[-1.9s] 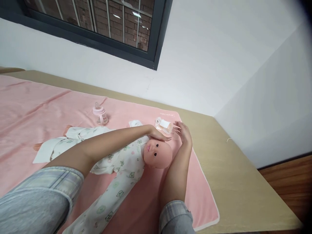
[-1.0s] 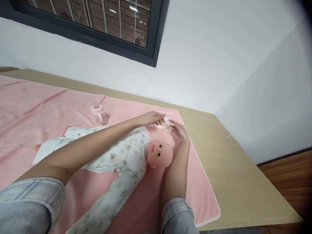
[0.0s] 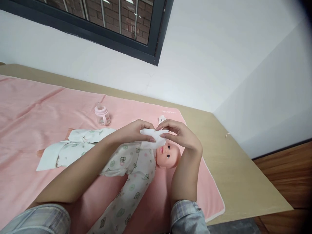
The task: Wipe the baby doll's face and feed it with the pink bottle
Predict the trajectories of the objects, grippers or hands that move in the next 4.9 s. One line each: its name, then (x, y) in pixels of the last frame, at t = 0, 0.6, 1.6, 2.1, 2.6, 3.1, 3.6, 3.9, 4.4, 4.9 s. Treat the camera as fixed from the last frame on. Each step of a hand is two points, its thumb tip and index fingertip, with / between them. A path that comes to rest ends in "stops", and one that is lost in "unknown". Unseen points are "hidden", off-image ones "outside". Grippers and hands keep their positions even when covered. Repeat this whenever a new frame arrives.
white wipe: (154, 138) (149, 134) (158, 151) (157, 148) (158, 146) (159, 145) (159, 145) (160, 145) stops
left hand: (157, 141)/(154, 138) (155, 134)/(152, 135) (157, 150)/(159, 154) (155, 148)/(158, 149) (154, 146)/(158, 147) (155, 146)/(160, 145) (155, 142)/(161, 146) (155, 144)/(162, 147) stops
right hand: (161, 135)/(156, 130) (168, 122)/(166, 116) (166, 131)/(162, 128) stops

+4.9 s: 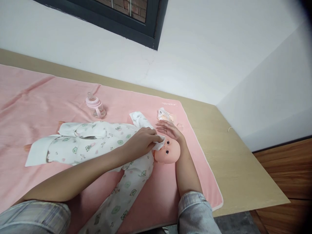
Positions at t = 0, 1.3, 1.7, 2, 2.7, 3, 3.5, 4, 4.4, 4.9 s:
white wipe: (159, 143) (158, 143) (158, 142) (158, 140) (159, 139) (161, 143) (161, 141) (155, 131) (148, 121) (171, 116)
left hand: (154, 140)/(161, 144) (155, 147)/(156, 148) (154, 145)/(156, 147) (153, 142)/(158, 143) (151, 139)/(161, 143) (152, 142)/(162, 148) (152, 140)/(162, 145) (149, 134)/(158, 137) (140, 124)/(149, 125) (123, 102)/(125, 94)
right hand: (165, 125)/(161, 121) (165, 125)/(161, 121) (165, 125)/(161, 122) (165, 125)/(161, 121) (165, 125)/(161, 121) (165, 125)/(161, 121) (165, 125)/(161, 121) (165, 124)/(162, 123) (154, 129)/(149, 132) (174, 119)/(169, 117)

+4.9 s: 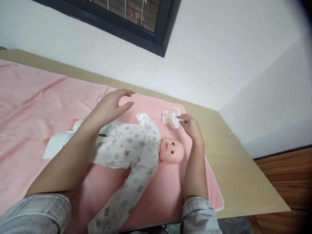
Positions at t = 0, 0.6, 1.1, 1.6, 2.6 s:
pink baby bottle: (107, 107) (107, 107) (107, 107) (117, 107) (142, 109)
clear bottle cap: (183, 129) (183, 129) (183, 129) (183, 127) (193, 114)
left hand: (136, 104)/(137, 97) (111, 89)/(112, 85) (105, 99)/(98, 85) unknown
right hand: (179, 121)/(174, 119) (174, 120)/(177, 112) (188, 124)/(186, 121) (181, 129)/(185, 123) (187, 114)/(197, 110)

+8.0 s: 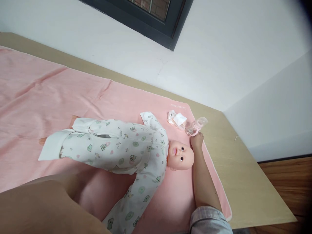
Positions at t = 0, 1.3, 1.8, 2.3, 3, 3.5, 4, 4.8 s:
pink baby bottle: (195, 127) hidden (195, 127) (198, 124) (174, 123) (168, 125) (137, 99) (118, 104)
clear bottle cap: (202, 122) hidden (202, 122) (208, 117) (187, 115) (185, 122) (211, 115) (191, 131)

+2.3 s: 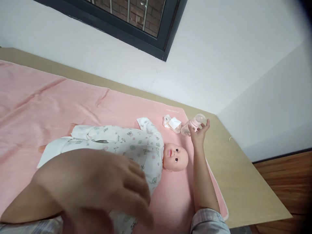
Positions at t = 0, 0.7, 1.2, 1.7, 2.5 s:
pink baby bottle: (192, 127) (166, 126) (161, 128) (133, 106) (116, 111)
clear bottle cap: (200, 120) (177, 118) (176, 124) (202, 117) (186, 134)
right hand: (190, 126)/(208, 120) (163, 133)/(186, 110) (166, 132)/(183, 111) (195, 120)/(207, 112) (186, 131)/(192, 129)

